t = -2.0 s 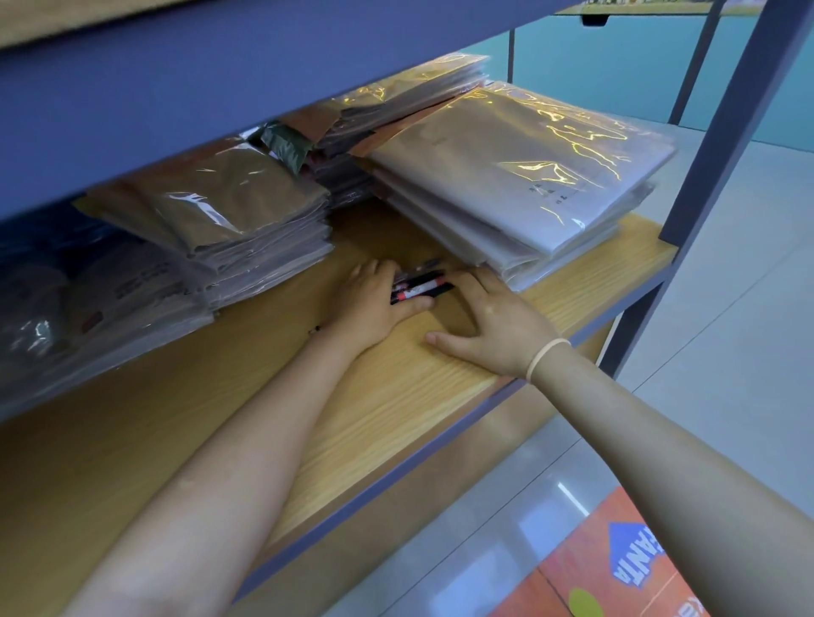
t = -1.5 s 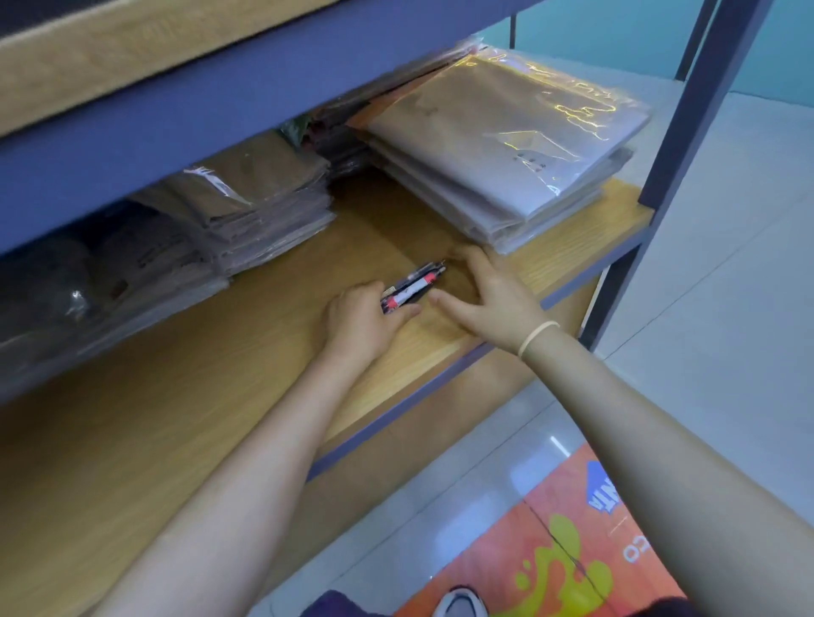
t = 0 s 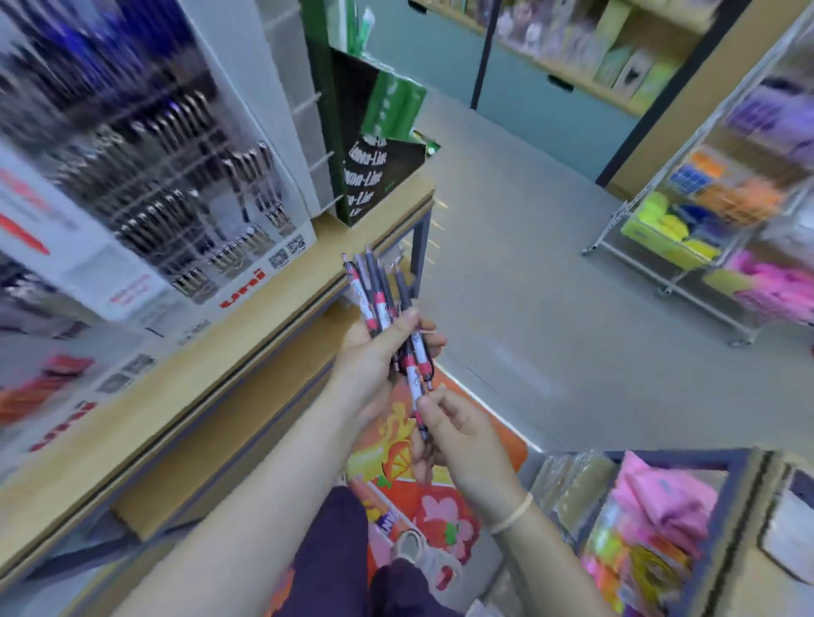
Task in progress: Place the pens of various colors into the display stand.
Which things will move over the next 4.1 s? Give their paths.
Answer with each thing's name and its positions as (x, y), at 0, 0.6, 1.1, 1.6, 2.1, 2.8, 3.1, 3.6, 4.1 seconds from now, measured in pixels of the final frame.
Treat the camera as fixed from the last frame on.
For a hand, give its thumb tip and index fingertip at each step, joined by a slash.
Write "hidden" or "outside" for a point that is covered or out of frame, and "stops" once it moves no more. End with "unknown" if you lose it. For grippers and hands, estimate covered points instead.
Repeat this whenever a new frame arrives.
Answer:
bunch of pens: (388, 314) outside outside outside outside outside outside outside outside
black pen with red-white label: (415, 389) outside outside outside hidden hidden hidden hidden hidden
left hand: (413, 314)/(423, 324) outside outside outside outside outside outside outside outside
right hand: (419, 401)/(417, 421) (6, 460)/(10, 446) outside outside outside outside outside outside outside

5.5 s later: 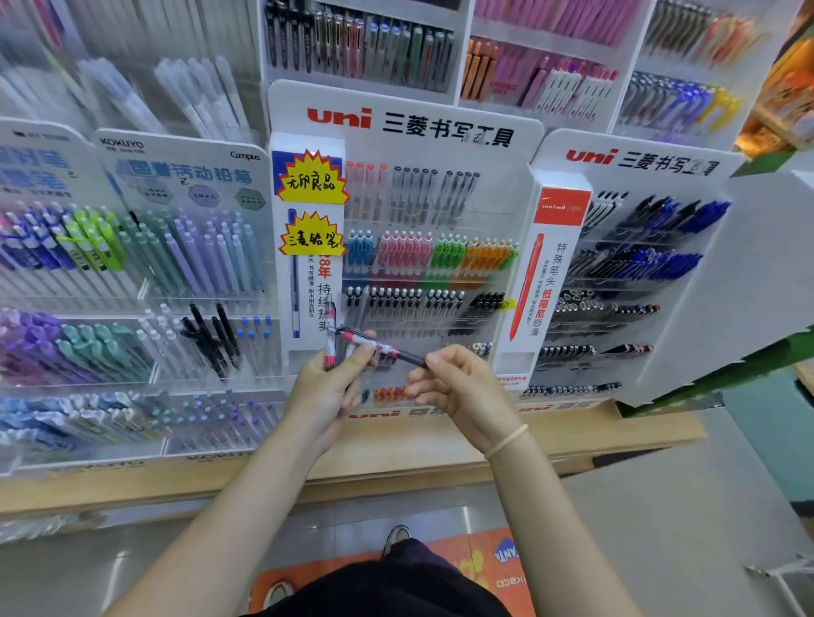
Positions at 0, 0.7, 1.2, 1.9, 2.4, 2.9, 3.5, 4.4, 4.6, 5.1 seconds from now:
bunch of pens: (340, 346) (397, 360) (372, 362) (351, 374) (369, 378) (344, 350) (369, 354) (356, 372) (364, 371) hidden
black pen with red-white label: (382, 349) (413, 408) (429, 365) (404, 359) hidden hidden hidden hidden hidden hidden
black pen with red-white label: hidden hidden hidden hidden hidden (390, 386) (451, 347) (405, 357) hidden hidden
black pen with red-white label: hidden hidden hidden hidden hidden hidden (364, 351) (355, 368) (358, 369) (403, 384)
clear gel pen: hidden hidden hidden hidden hidden hidden (375, 352) (364, 371) (382, 368) (384, 366)
left hand: (370, 346)/(369, 361) (420, 385)/(411, 390) (388, 364)/(391, 377) (357, 368)/(371, 382) (378, 384)/(393, 387) (380, 358)/(384, 368) (384, 360)/(395, 374) (363, 376)/(360, 392) (377, 376)/(374, 385) (410, 397)/(405, 400)
right hand: (427, 359)/(430, 363) (433, 356)/(431, 357) (459, 346)/(457, 339) (410, 348)/(406, 346) (418, 329)/(411, 333) (401, 393)/(404, 388) (486, 329)/(477, 321) (412, 344)/(410, 339) (417, 327)/(407, 332) (415, 365)/(403, 357)

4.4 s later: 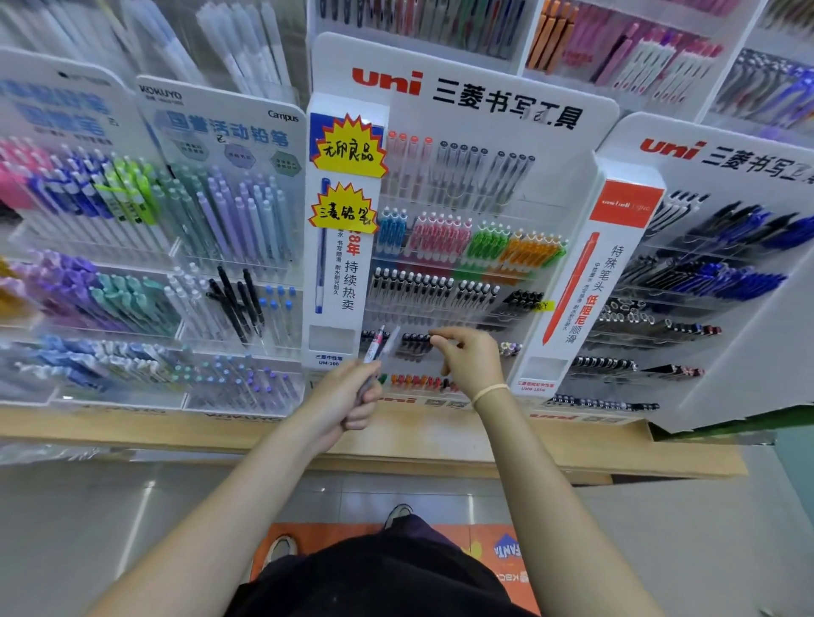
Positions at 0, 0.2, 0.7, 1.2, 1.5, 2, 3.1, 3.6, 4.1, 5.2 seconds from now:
black pen with red-white label: (373, 352) (375, 354) (420, 377) (499, 325) (475, 346) (463, 343) (438, 349) hidden hidden hidden
clear gel pen: (382, 356) (401, 356) (402, 354) (404, 352) (406, 346) (395, 353) (393, 353) (424, 270) (598, 134) (525, 184)
left hand: (380, 362)/(375, 378) (394, 365)/(389, 373) (426, 391)/(420, 393) (399, 363)/(401, 376) (401, 356)/(409, 369) (390, 362)/(400, 375) (388, 361)/(398, 368) (415, 286)/(416, 279) (512, 203)/(509, 126) (498, 215)/(495, 146)
right hand: (435, 335)/(434, 329) (443, 319)/(432, 322) (435, 359)/(423, 349) (533, 322)/(531, 303) (479, 339)/(476, 328) (474, 331)/(471, 326) (448, 341)/(448, 330) (457, 237)/(449, 229) (622, 129)/(622, 114) (536, 166)/(543, 166)

